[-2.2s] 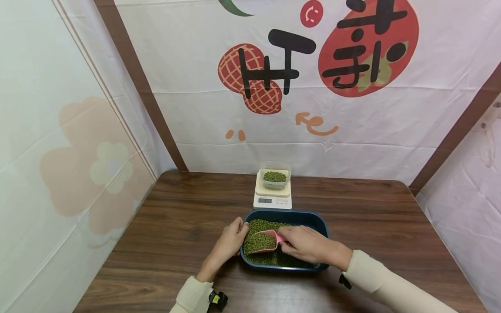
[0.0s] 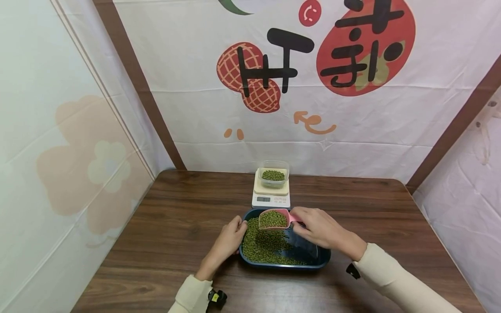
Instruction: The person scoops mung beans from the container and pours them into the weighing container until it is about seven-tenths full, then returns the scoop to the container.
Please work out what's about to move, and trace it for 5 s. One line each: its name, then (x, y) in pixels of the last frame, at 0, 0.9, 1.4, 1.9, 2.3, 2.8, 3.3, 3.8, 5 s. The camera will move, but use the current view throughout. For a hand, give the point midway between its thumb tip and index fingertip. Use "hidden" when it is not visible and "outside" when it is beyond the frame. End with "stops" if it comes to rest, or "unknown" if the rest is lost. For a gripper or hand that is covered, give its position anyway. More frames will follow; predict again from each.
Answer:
pink plastic scoop: (276, 219) (276, 202) (278, 196) (279, 190) (280, 187) (281, 183) (281, 180) (281, 177) (286, 172)
right hand: (282, 222) (281, 206) unknown

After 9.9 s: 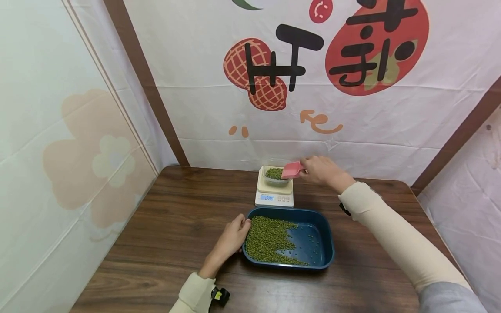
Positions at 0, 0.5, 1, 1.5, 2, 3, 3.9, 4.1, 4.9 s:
pink plastic scoop: (292, 170) (293, 171) (291, 175) (289, 183) (289, 192) (297, 209) (311, 220) stops
right hand: (293, 171) (295, 173) (295, 177) (292, 185) (294, 193) (303, 210) (314, 219) stops

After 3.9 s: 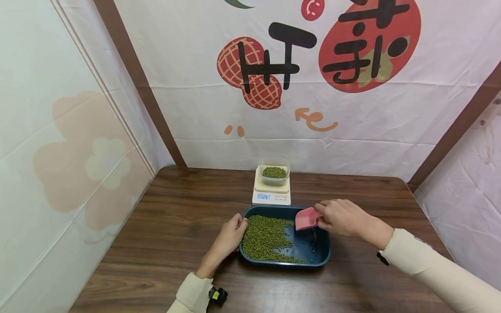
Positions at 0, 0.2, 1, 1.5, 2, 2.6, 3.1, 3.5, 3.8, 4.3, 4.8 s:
pink plastic scoop: (307, 218) (308, 219) (307, 220) (299, 220) (293, 220) (287, 221) (280, 221) (276, 222) (273, 222) (270, 223) (266, 224)
right hand: (310, 217) (310, 218) (307, 218) (300, 218) (294, 219) (288, 219) (280, 221) (277, 222) (274, 222) (269, 223) (263, 224)

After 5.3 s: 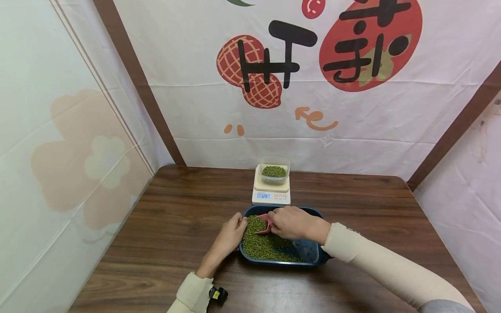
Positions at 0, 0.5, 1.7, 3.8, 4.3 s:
pink plastic scoop: (264, 224) (263, 225) (261, 224) hidden (272, 198)

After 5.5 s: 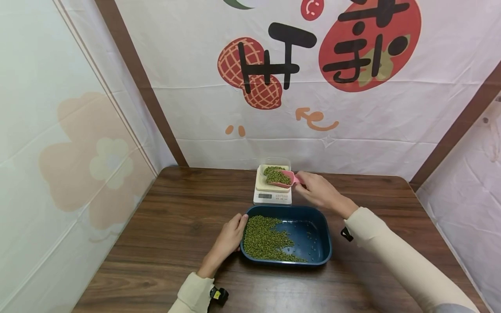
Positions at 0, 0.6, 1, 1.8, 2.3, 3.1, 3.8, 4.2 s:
pink plastic scoop: (283, 179) (284, 173) (286, 169) (289, 165) stops
right hand: (286, 184) (287, 178) (290, 175) (291, 171) stops

